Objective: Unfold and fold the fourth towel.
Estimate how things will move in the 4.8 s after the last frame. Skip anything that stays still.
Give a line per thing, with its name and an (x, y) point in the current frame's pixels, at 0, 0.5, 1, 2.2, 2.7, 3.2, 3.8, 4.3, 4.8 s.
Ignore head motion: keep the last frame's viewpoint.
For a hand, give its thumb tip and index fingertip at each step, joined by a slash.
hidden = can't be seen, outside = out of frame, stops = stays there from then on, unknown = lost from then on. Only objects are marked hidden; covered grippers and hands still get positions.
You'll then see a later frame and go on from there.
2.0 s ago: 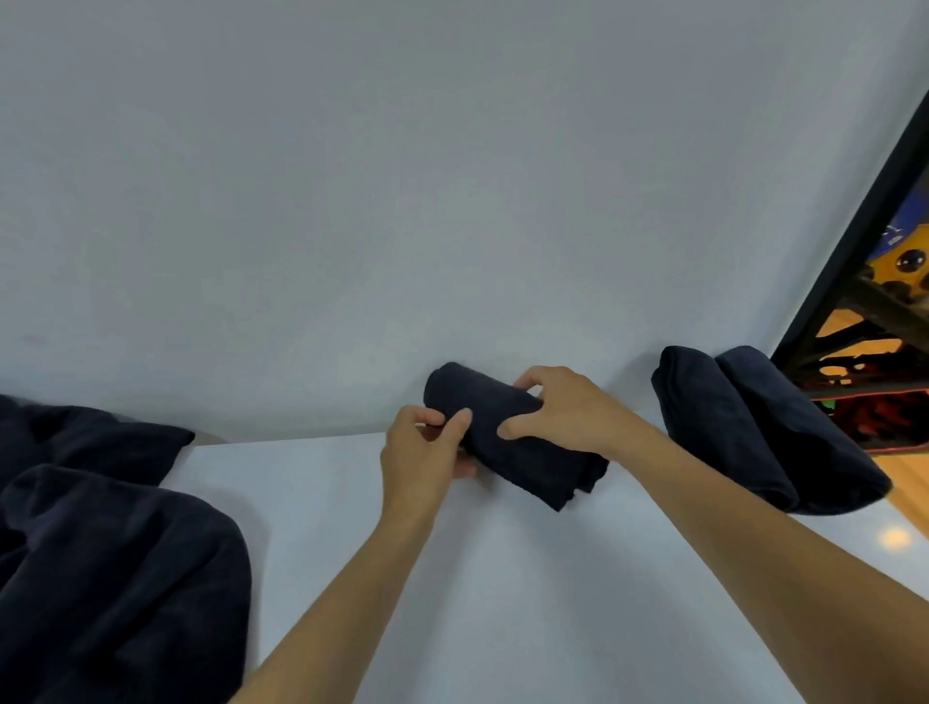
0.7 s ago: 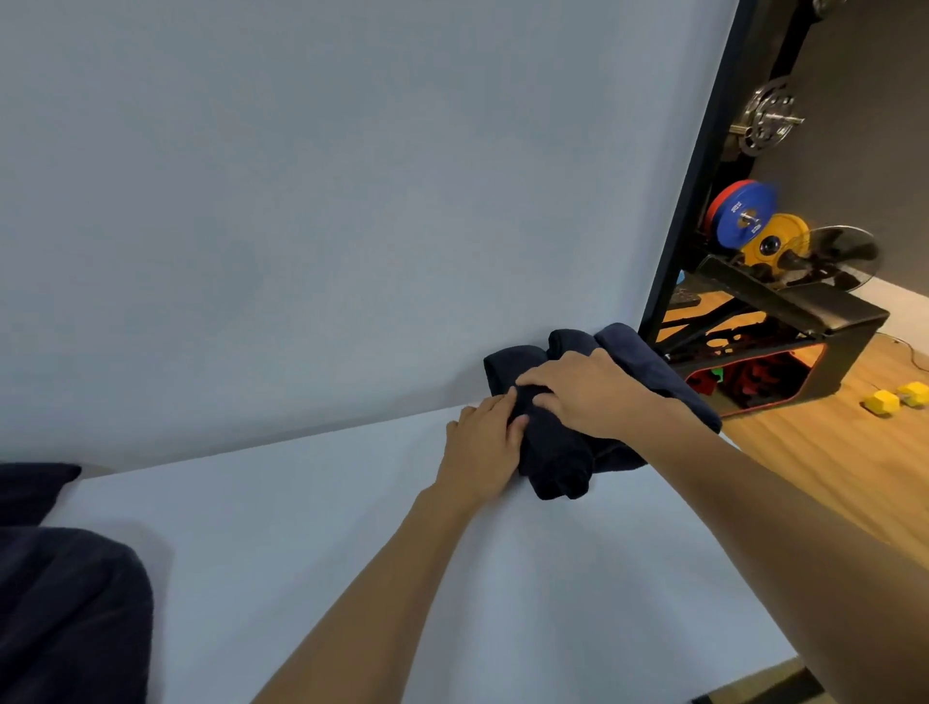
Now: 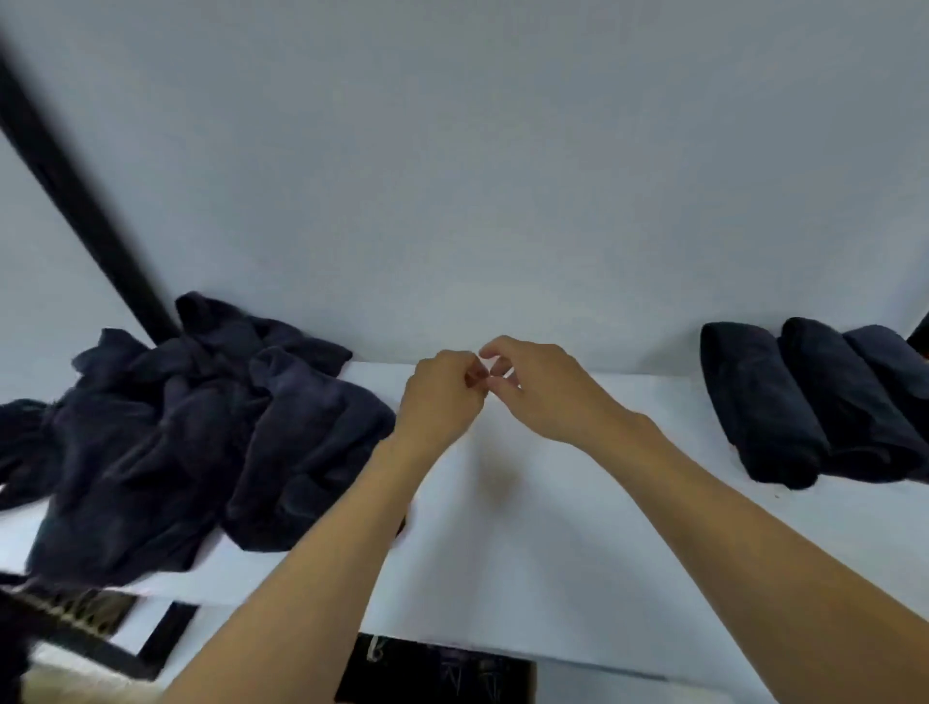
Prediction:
dark navy towel with white logo: (308, 450) (348, 438) (412, 383) (533, 336) (551, 300) (548, 294) (554, 368) (528, 357) (579, 317)
left hand: (478, 377)/(486, 380) (315, 522)/(306, 502) (372, 307)/(391, 301) (539, 58)/(552, 33) (520, 139)/(520, 162) (456, 113)/(462, 145) outside outside (383, 164)/(386, 179)
right hand: (490, 376)/(480, 353) (318, 517)/(325, 491) (389, 333)/(391, 337) (564, 70)/(547, 97) outside/(574, 13) outside outside/(529, 1) outside/(520, 6) outside

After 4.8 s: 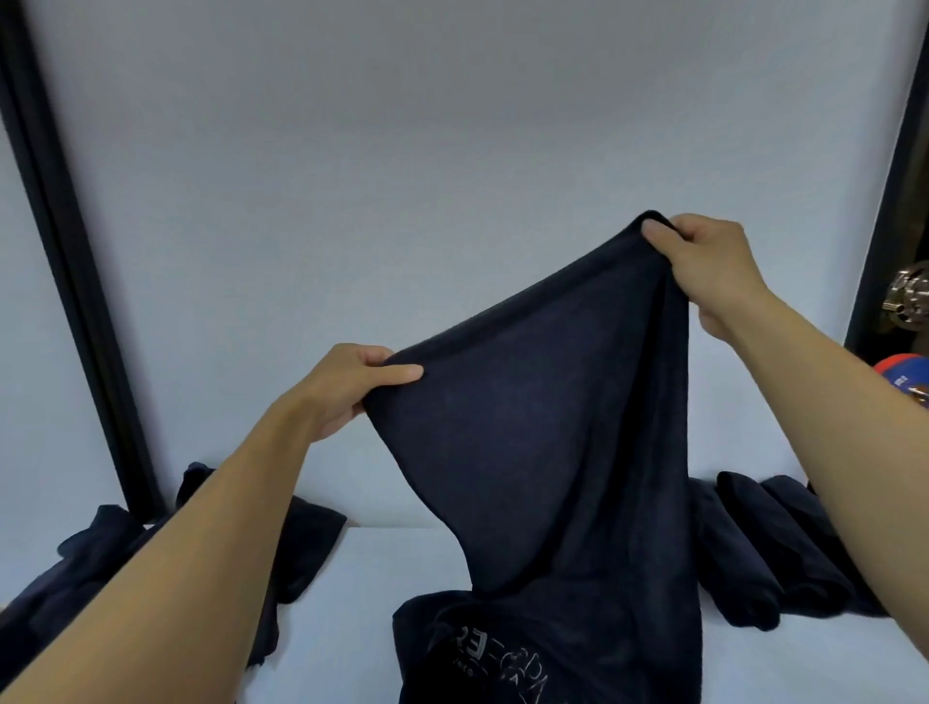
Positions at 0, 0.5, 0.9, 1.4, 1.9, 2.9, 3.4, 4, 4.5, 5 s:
dark navy towel with white logo: (559, 479) (527, 403) (522, 276) (513, 236) (494, 676) (490, 665) outside outside (500, 689) (497, 676)
left hand: (423, 376)/(417, 381) (389, 205)/(385, 206) outside outside (317, 450)/(319, 475) (386, 540)/(369, 558) outside (390, 583)/(366, 570) (398, 519)/(398, 521) (393, 515)/(385, 519)
right hand: (647, 218)/(650, 252) (656, 186)/(653, 193) outside outside (684, 451)/(685, 469) (587, 533)/(604, 526) outside (611, 569)/(621, 557) (604, 537)/(605, 544) (606, 524)/(616, 535)

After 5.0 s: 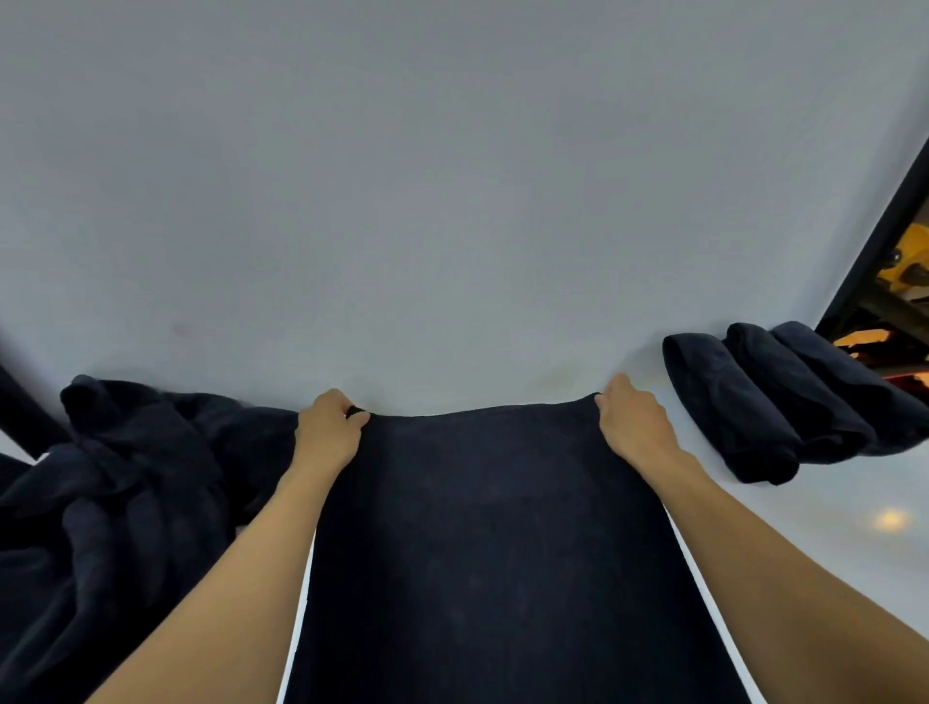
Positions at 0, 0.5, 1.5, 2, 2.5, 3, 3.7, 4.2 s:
dark navy towel with white logo: (496, 554) (500, 546) (500, 188) (493, 622) (498, 499) (491, 504) (502, 545) (516, 596)
left hand: (360, 409)/(351, 415) (379, 417)/(367, 418) (210, 24)/(203, 17) (278, 685)/(283, 646) (343, 430)/(349, 422) (481, 490)/(464, 446) (446, 545)/(446, 535) outside
right hand: (606, 393)/(615, 402) (589, 406)/(601, 407) outside (807, 649)/(732, 569) (628, 402)/(626, 397) (518, 454)/(514, 421) (610, 556)/(611, 537) (636, 644)/(652, 613)

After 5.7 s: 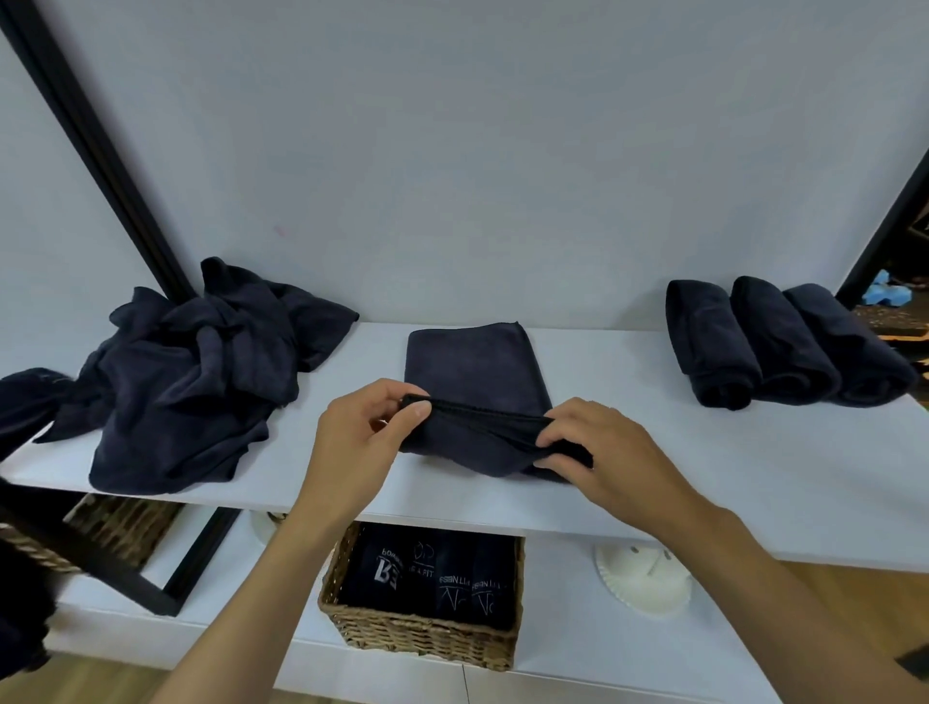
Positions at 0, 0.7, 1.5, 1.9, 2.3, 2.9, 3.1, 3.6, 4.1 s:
dark navy towel with white logo: (479, 402) (470, 417) (473, 407) (475, 399) (484, 394) (481, 371) (482, 367) (481, 352) (472, 335)
left hand: (421, 404)/(430, 400) (405, 441)/(411, 445) (431, 439)/(433, 430) (437, 406)/(435, 403) (452, 444)/(447, 407) (449, 350)/(453, 360) (465, 388)/(452, 372) (472, 363)/(464, 344) (472, 328)/(466, 330)
right hand: (541, 460)/(537, 446) (542, 437)/(528, 434) (520, 432)/(508, 429) (517, 427)/(509, 405) (524, 422)/(516, 408) (511, 379)/(506, 365) (508, 359)/(503, 361) (501, 355)/(495, 341) (495, 343)/(494, 319)

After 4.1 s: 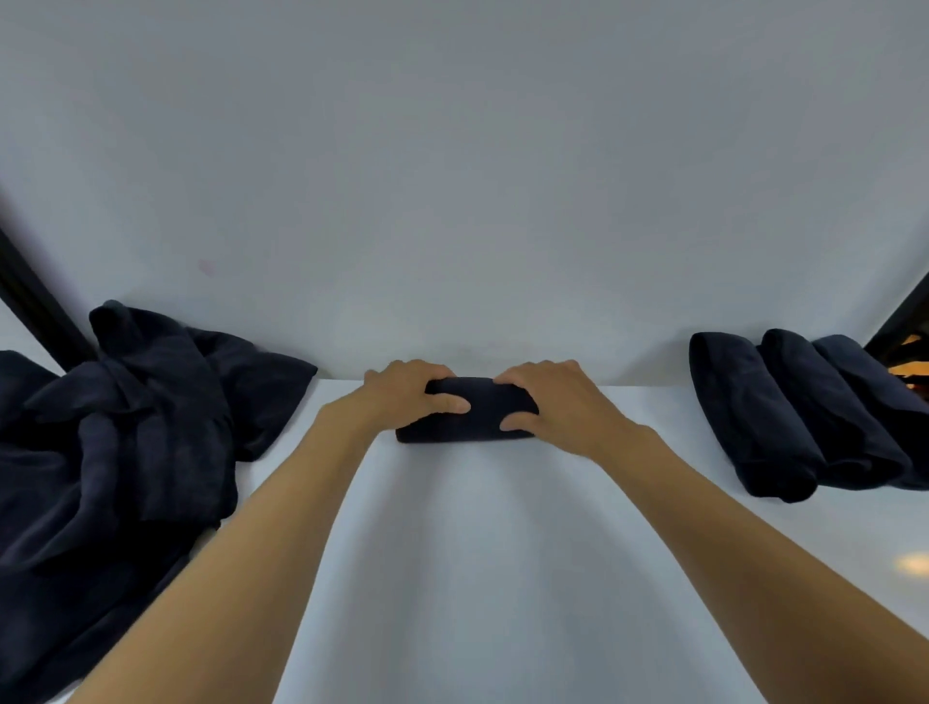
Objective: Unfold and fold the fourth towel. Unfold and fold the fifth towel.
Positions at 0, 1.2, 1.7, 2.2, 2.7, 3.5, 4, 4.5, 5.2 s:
dark navy towel with white logo: (470, 409) (662, 401) (689, 400) (668, 403) stops
dark navy towel with white logo: (141, 450) (141, 450) (141, 450) (141, 450) (141, 450) (127, 469) (148, 295) (391, 307) (449, 268)
left hand: (468, 398)/(458, 397) (673, 389)/(625, 341) (718, 387)/(684, 372) (618, 366)/(623, 371) (175, 489)/(153, 507) (70, 455)/(80, 448) outside/(15, 101) outside outside
right hand: (498, 417)/(493, 383) (694, 393)/(682, 398) (705, 374)/(677, 375) (631, 355)/(603, 348) (188, 508)/(180, 509) (119, 444)/(149, 453) (74, 163)/(103, 171) outside (608, 124)/(621, 132)

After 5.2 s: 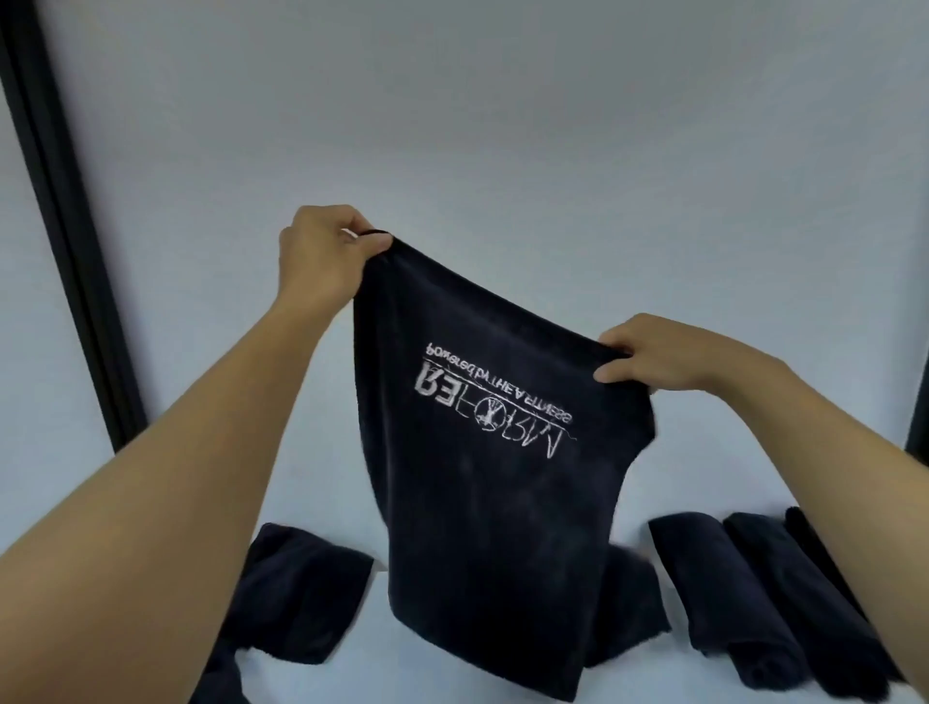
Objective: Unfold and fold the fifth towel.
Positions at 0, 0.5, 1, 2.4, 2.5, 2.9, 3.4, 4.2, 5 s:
dark navy towel with white logo: (501, 472) (499, 440) (515, 274) outside outside outside outside (517, 590) (519, 685)
left hand: (388, 233)/(380, 241) (364, 265)/(365, 269) outside (394, 645)/(380, 665) (401, 650)/(390, 663) (395, 688)/(378, 686) (389, 619)/(383, 620) (290, 609)/(291, 585) (386, 605)/(383, 589)
right hand: (603, 376)/(612, 383) (630, 271)/(625, 280) outside (651, 646)/(660, 669) (661, 643)/(673, 660) (659, 670)/(681, 685) (648, 618)/(666, 611) (763, 605)/(813, 616) (636, 612)/(659, 626)

